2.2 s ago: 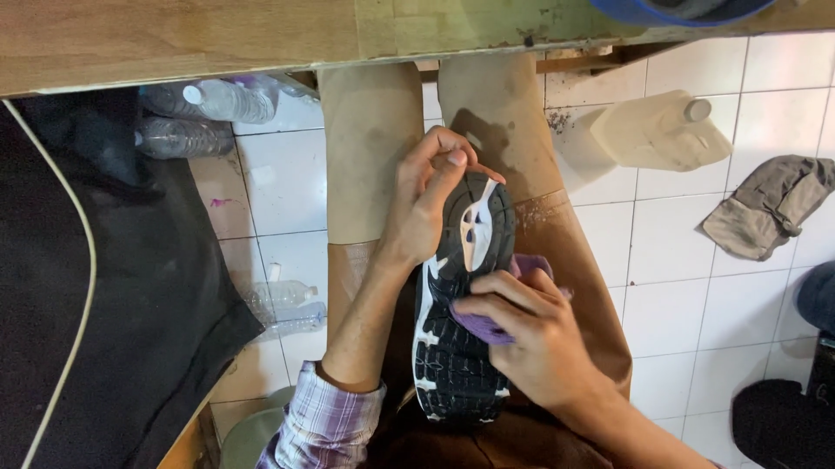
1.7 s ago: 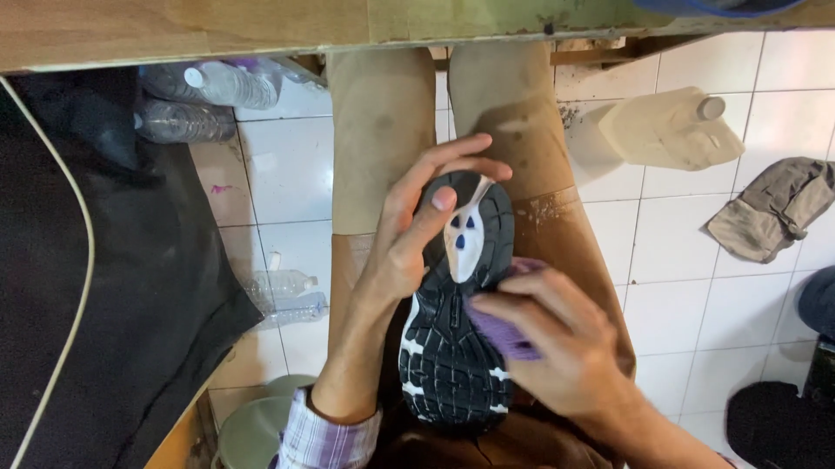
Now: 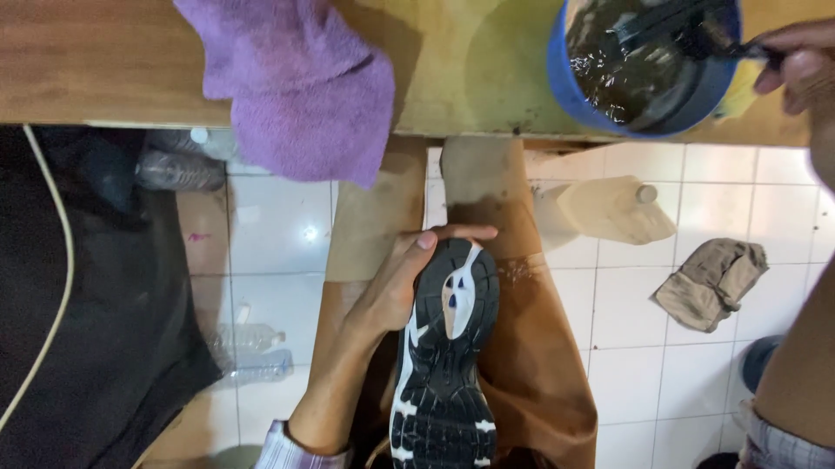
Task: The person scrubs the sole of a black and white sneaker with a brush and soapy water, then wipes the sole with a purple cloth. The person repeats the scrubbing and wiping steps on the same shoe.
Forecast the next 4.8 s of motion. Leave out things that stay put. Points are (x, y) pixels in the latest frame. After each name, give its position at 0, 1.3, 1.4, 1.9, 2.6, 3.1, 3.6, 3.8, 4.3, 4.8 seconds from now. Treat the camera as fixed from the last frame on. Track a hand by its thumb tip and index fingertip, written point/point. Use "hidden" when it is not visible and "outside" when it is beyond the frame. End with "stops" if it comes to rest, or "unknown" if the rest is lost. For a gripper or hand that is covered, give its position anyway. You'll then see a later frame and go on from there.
black and white sneaker: (445, 358) (450, 345) (451, 349) (451, 353) (453, 361) (448, 353) (450, 348) (456, 355) (458, 373) (459, 368)
black scrubbing brush: (724, 42) (548, 245) (578, 198) (575, 186) (554, 185) (586, 243) (581, 285) (616, 250) (572, 233) (572, 216)
left hand: (432, 235)/(491, 235) (448, 232)/(490, 249) (447, 232)/(490, 249) (445, 240)/(492, 256) (447, 264)/(503, 273) (434, 258)/(492, 274) (433, 256)/(493, 276) (443, 262)/(499, 280) (450, 279)/(512, 294) (446, 278)/(508, 287)
right hand: (792, 67)/(767, 43) (497, 275)/(504, 289) (488, 280)/(503, 282) (505, 261)/(503, 280) (494, 259)/(510, 276) (510, 350)/(511, 338) (523, 346)/(513, 344) (522, 327)/(533, 329) (523, 288)/(530, 316) (540, 235)/(520, 298)

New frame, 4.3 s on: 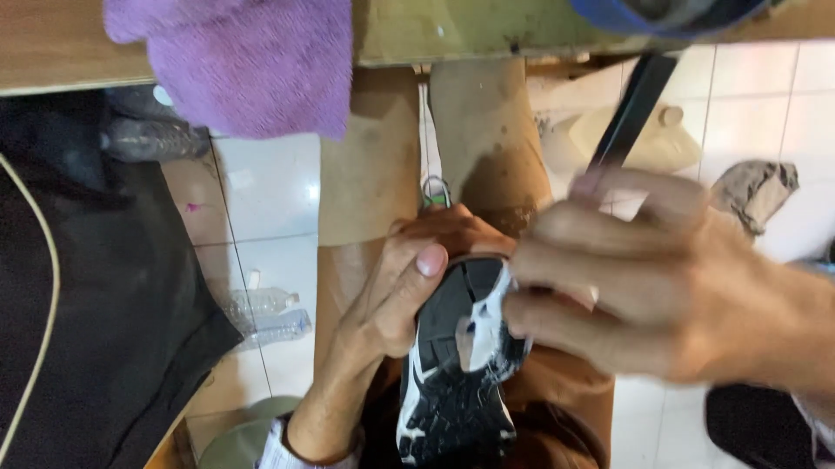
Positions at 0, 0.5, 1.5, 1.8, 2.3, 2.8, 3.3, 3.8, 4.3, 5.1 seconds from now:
black and white sneaker: (457, 362) (458, 356) (451, 348) (452, 355) (457, 352) (459, 359) (465, 356) (460, 357) (451, 349) (442, 341)
black scrubbing brush: (594, 182) (592, 160) (761, 20) outside (576, 202) (578, 189) (611, 133) (598, 150) (534, 205) (487, 266)
left hand: (437, 255)/(520, 260) (433, 253)/(514, 252) (416, 223)/(497, 223) (432, 232)/(489, 221) (455, 218)/(508, 230) (457, 226)/(503, 252) (458, 225)/(481, 259) (455, 217)/(506, 230) (449, 206)/(498, 225) (443, 201)/(490, 220)
right hand: (530, 260)/(541, 291) (551, 187)/(529, 268) (773, 19)/(776, 12) outside (514, 232)/(495, 291) (484, 247)/(499, 279) (513, 191)/(497, 255) (499, 270)/(486, 306) (456, 326)/(465, 341) (456, 325)/(460, 333)

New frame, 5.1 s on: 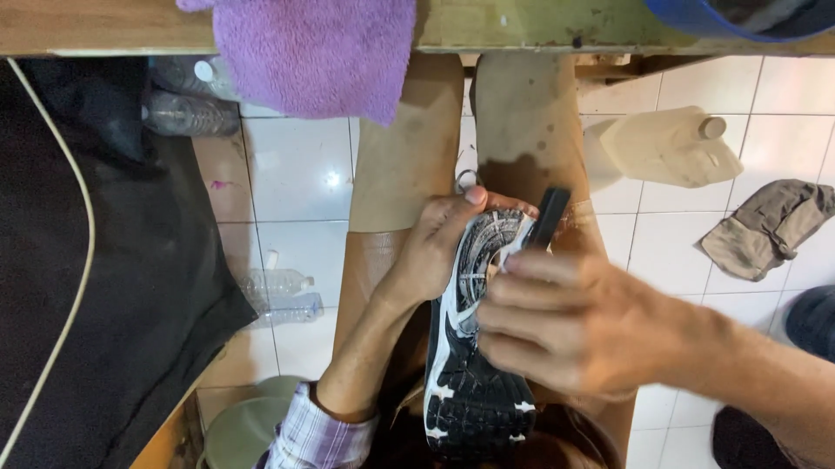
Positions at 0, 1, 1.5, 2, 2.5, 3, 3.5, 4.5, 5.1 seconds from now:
black and white sneaker: (470, 332) (486, 331) (478, 330) (488, 336) (488, 352) (481, 346) (479, 347) (487, 349) (486, 341)
black scrubbing brush: (524, 261) (596, 266) (576, 271) (602, 263) (603, 176) (600, 198) (589, 236) (575, 189) (670, 181)
left hand: (484, 191)/(527, 215) (482, 189)/(526, 210) (477, 188)/(519, 207) (479, 193)/(522, 209) (479, 213)/(524, 225) (475, 211)/(525, 227) (474, 208)/(523, 227) stops
right hand: (488, 317)/(492, 325) (532, 268)/(516, 298) (518, 298)/(505, 323) (551, 299)/(522, 342) (509, 286)/(514, 297) (524, 264)/(508, 290) (546, 292)/(516, 294) (539, 287)/(530, 283) (595, 184)/(598, 197)

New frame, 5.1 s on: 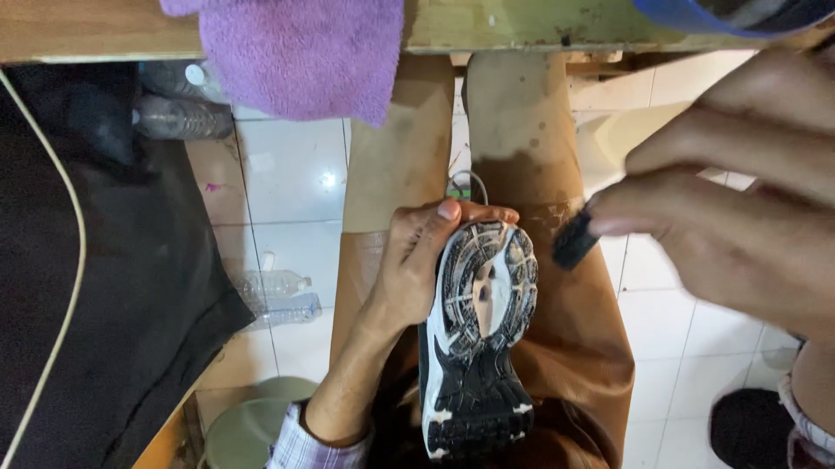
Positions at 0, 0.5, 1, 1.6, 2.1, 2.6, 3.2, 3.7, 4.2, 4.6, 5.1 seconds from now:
black and white sneaker: (478, 341) (472, 348) (477, 352) (469, 348) (460, 340) (457, 335) (456, 324) (460, 324) (461, 324) (473, 336) (463, 343)
black scrubbing brush: (652, 176) (546, 211) (592, 185) (513, 236) (654, 112) outside outside outside outside outside hidden
black scrubbing brush: hidden hidden hidden hidden hidden hidden outside outside outside (741, 108) (530, 192)
left hand: (457, 206)/(505, 219) (454, 216)/(502, 227) (458, 213)/(507, 229) (462, 213)/(507, 238) (444, 210)/(504, 234) (441, 207)/(492, 230) (436, 204)/(491, 238) (440, 202)/(495, 239) (442, 205)/(495, 236) (473, 193)/(520, 215) (456, 205)/(479, 234)
right hand: (580, 180)/(583, 193) (505, 271)/(496, 294) (503, 298)/(512, 319) (483, 305)/(484, 315) unknown

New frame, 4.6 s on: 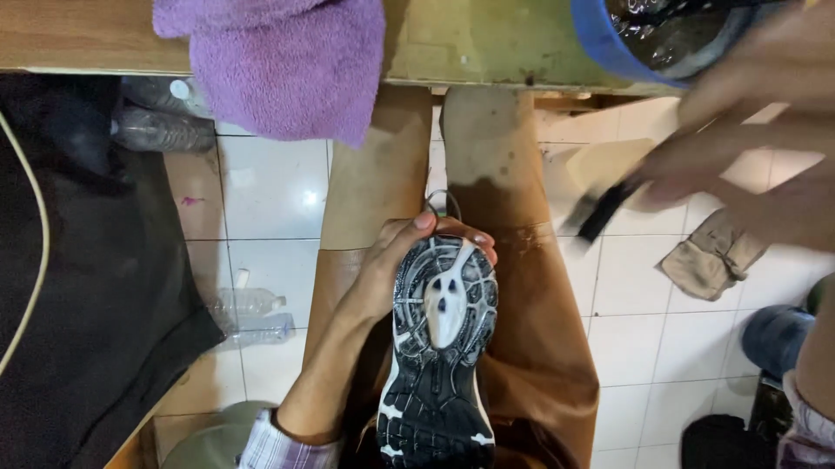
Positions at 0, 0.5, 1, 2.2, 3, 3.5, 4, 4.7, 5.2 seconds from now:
black and white sneaker: (440, 349) (431, 357) (431, 369) (439, 361) (431, 363) (439, 359) (444, 369) (444, 367) (443, 375)
black scrubbing brush: (672, 150) (496, 215) (482, 246) (535, 213) (489, 253) (566, 207) (541, 192) (540, 200) (576, 210)
left hand: (444, 213)/(488, 236) (429, 224)/(450, 252) (440, 232)/(461, 265) (436, 235)/(469, 255) (429, 239)/(463, 263) (418, 239)/(464, 247) (423, 241)/(468, 248) (429, 244)/(470, 255) (426, 248)/(472, 257)
right hand: (654, 118)/(631, 132) (458, 280)/(464, 306) (462, 305)/(471, 334) (457, 294)/(472, 331) (467, 300)/(478, 342) (501, 247)/(505, 304) (485, 284)/(477, 284) (508, 275)/(494, 286) (496, 297)/(496, 320)

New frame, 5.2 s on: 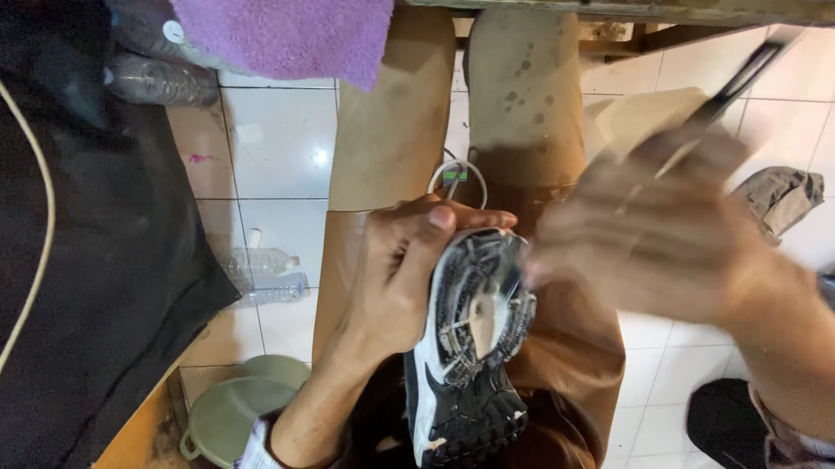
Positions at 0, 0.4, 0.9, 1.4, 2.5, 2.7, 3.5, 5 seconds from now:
black and white sneaker: (470, 349) (463, 360) (443, 352) (435, 344) (404, 352) (405, 337) (393, 372) (413, 317)
purple cloth: (287, 35) (287, 35) (287, 35) (287, 35) (287, 35) (287, 35) (362, 209) (474, 253)
black scrubbing brush: (646, 156) (588, 243) (548, 371) (522, 391) outside outside hidden hidden
left hand: (453, 203)/(506, 215) (447, 219)/(497, 230) (388, 224)/(453, 220) (377, 225)/(431, 220) (335, 226)/(394, 214) (332, 209)/(405, 210) (319, 186)/(359, 222) (356, 165)/(421, 174)
right hand: (534, 263)/(532, 288) (526, 328)/(525, 335) (505, 368)/(508, 361) (471, 370)/(478, 376) outside/(799, 174) outside (416, 316)/(422, 337) (451, 314)/(467, 233)

